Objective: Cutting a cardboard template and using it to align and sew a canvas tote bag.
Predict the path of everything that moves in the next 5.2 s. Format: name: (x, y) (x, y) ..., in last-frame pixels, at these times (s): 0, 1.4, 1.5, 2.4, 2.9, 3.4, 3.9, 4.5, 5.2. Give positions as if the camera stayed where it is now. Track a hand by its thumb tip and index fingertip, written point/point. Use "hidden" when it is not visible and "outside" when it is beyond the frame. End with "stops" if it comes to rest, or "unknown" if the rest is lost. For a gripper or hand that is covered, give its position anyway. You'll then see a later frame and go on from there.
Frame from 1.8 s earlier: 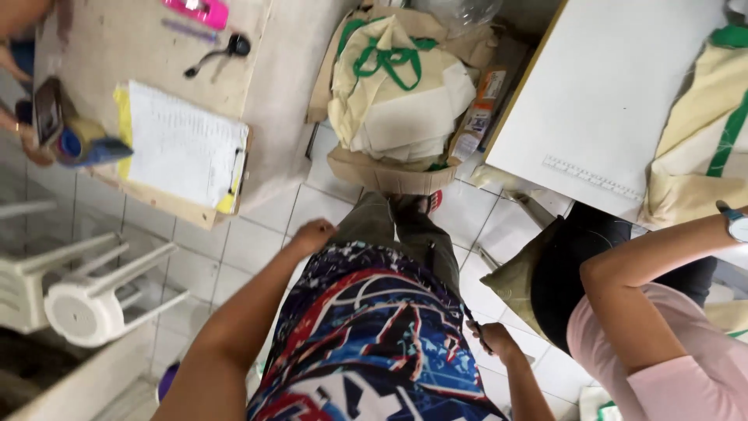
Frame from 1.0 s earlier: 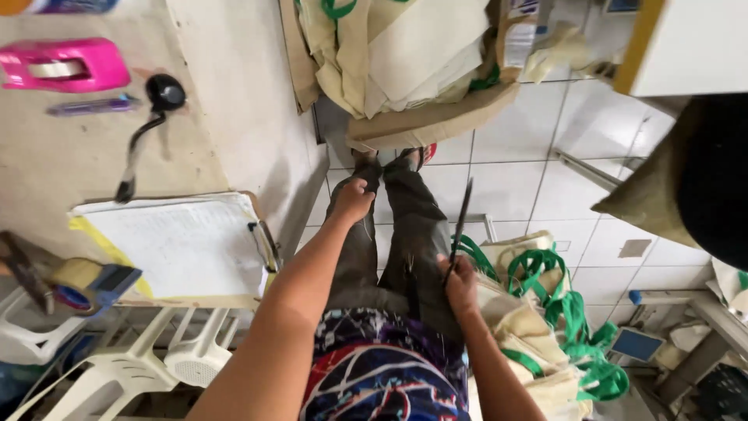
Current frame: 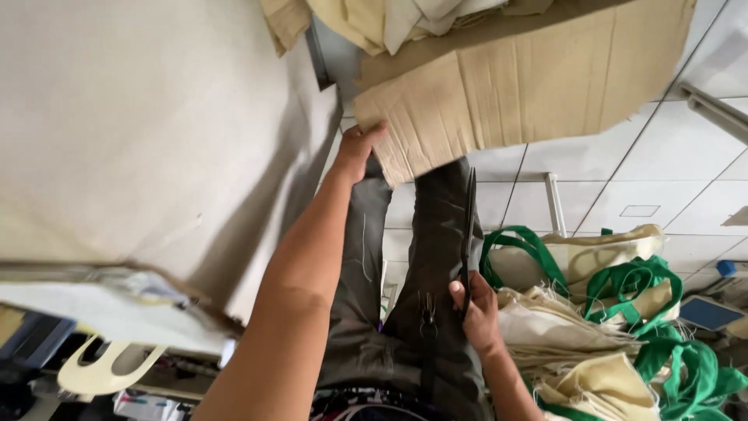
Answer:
black tailor's scissors: (469, 243) (403, 260) (403, 260) (392, 205) (393, 180) (479, 342) outside outside outside
cardboard box flap: (520, 88) (535, 112) (534, 111) (544, 108) (547, 103) (475, 47) stops
long cardboard strip: hidden hidden hidden hidden (370, 172) (407, 276) (455, 402) outside outside
left hand: (387, 127)/(384, 129) (375, 191)/(390, 206) (376, 191)/(388, 206) (380, 195)/(387, 210) (377, 205)/(387, 218) (399, 311)/(387, 316) outside/(407, 420) outside outside
right hand: (453, 285)/(460, 300) (398, 280)/(402, 302) (394, 282)/(405, 306) (377, 217)/(393, 246) (378, 197)/(397, 218) (467, 362)/(455, 371) outside outside outside

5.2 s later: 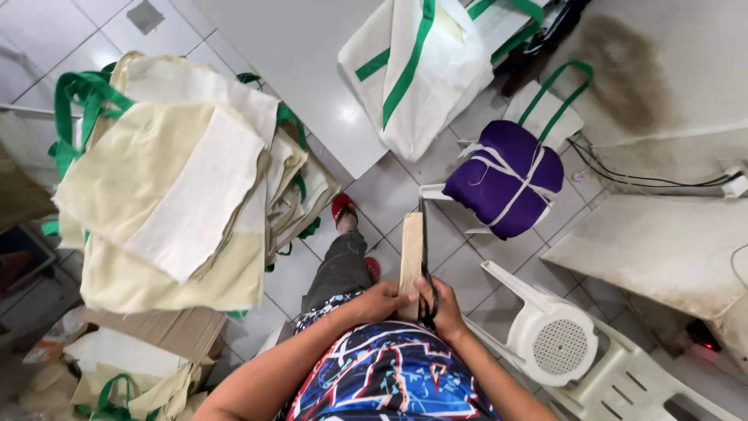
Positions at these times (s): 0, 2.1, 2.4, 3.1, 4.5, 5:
black tailor's scissors: (424, 267) hidden outside (577, 69) outside outside
long cardboard strip: (410, 263) (310, 97) (478, 122) (551, 99) (556, 54) (514, 32)
left hand: (416, 297)/(415, 302) (323, 115)/(311, 118) (474, 152)/(473, 135) (552, 66)/(548, 62) (575, 17)/(568, 29) outside

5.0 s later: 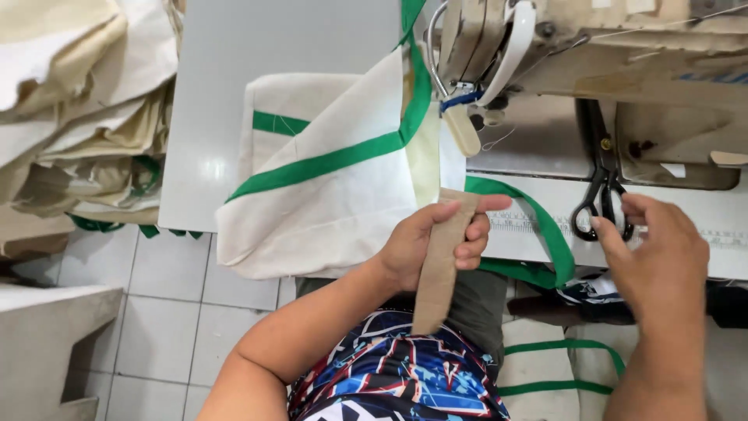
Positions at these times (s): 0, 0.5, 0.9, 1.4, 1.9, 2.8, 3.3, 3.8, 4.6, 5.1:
black tailor's scissors: (602, 170) (602, 170) (602, 170) (602, 170) (602, 170) hidden hidden hidden (261, 269) (262, 268)
long cardboard strip: (442, 260) (475, 266) (468, 237) (475, 216) (398, 234) (333, 253) (215, 198) (214, 187) (212, 184) (221, 183)
left hand: (458, 208)/(506, 204) (482, 239)/(475, 246) (468, 213)/(454, 221) (455, 231)/(443, 193) (397, 225)/(404, 238) (321, 264)/(331, 244) (202, 197)/(202, 204) (192, 178)/(195, 189) (191, 178)/(192, 183) (187, 172)/(201, 181)
right hand: (601, 222)/(627, 201) (483, 259)/(486, 266) (484, 234)/(482, 233) (486, 238)/(495, 213) (426, 252)/(414, 238) unknown

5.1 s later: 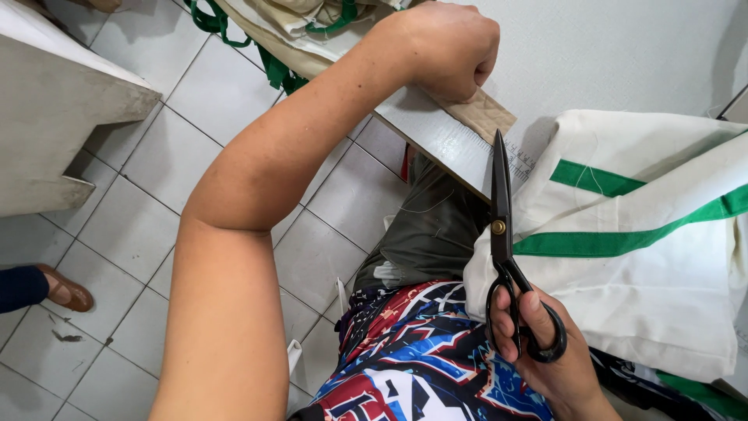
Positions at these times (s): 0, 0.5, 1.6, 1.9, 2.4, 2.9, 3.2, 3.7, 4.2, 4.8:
black tailor's scissors: (504, 248) (584, 284) outside outside outside stops
long cardboard strip: (477, 111) (605, 120) outside outside outside hidden hidden hidden hidden hidden
small square cardboard template: hidden hidden hidden outside outside outside outside (734, 178) outside outside
white canvas tote bag with green handles: (619, 240) (619, 240) (619, 240) (619, 240) (619, 240) (607, 207) (597, 143) (591, 153) (594, 152) (577, 177)
left hand: (450, 73)/(453, 93) (581, 111)/(564, 128) outside outside outside (681, 224)/(639, 206) (634, 207)/(654, 162) (671, 226)/(741, 180) (700, 198)/(740, 166) (710, 207)/outside
right hand: (528, 288)/(496, 305) (577, 367)/(529, 334) outside outside outside outside outside (727, 171)/outside (729, 197)/outside (740, 207)/outside

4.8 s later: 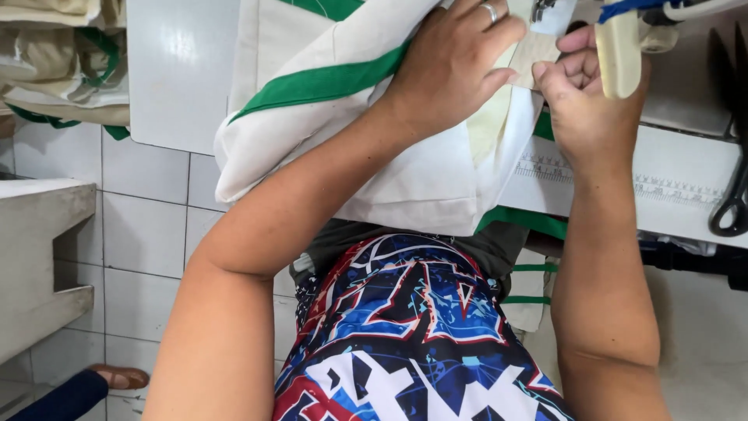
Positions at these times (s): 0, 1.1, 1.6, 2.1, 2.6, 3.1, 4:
small square cardboard template: (533, 58) (515, 30) (516, 31) (512, 31) (516, 33) stops
white canvas tote bag with green handles: (368, 117) (376, 98) (375, 97) (373, 93) (373, 92) (376, 93) (381, 93)
orange tailor's chalk: hidden hidden hidden hidden (537, 53) (526, 61) (558, 71)
left hand: (512, 80)/(511, 41) (498, 40)/(503, 31) (489, 43)/(502, 32) (522, 81)/(513, 29) stops

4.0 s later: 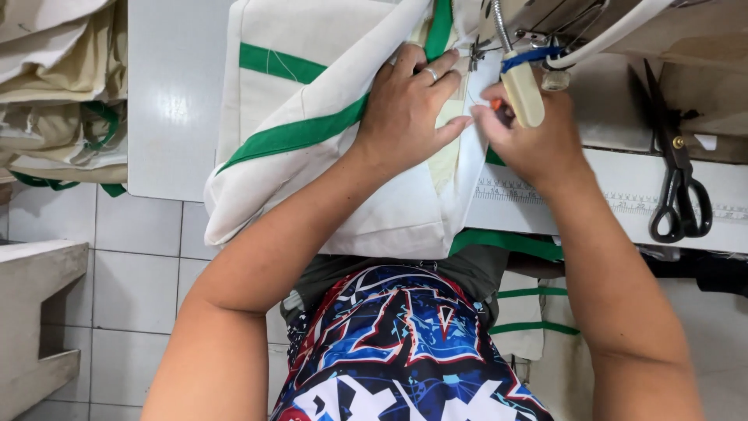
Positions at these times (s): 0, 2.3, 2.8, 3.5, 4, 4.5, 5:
small square cardboard template: (459, 80) hidden hidden hidden hidden hidden outside
white canvas tote bag with green handles: (345, 131) hidden (332, 95) (329, 75) (348, 77) (357, 89) (356, 90)
orange tailor's chalk: (497, 104) (606, 99) (606, 99) (606, 99) (606, 99) hidden hidden
right hand: (488, 107)/(489, 100) (482, 120)/(479, 110) (387, 99)/(367, 83) (373, 113)/(362, 93) (537, 124)/(528, 126) (512, 60)/(533, 42) outside

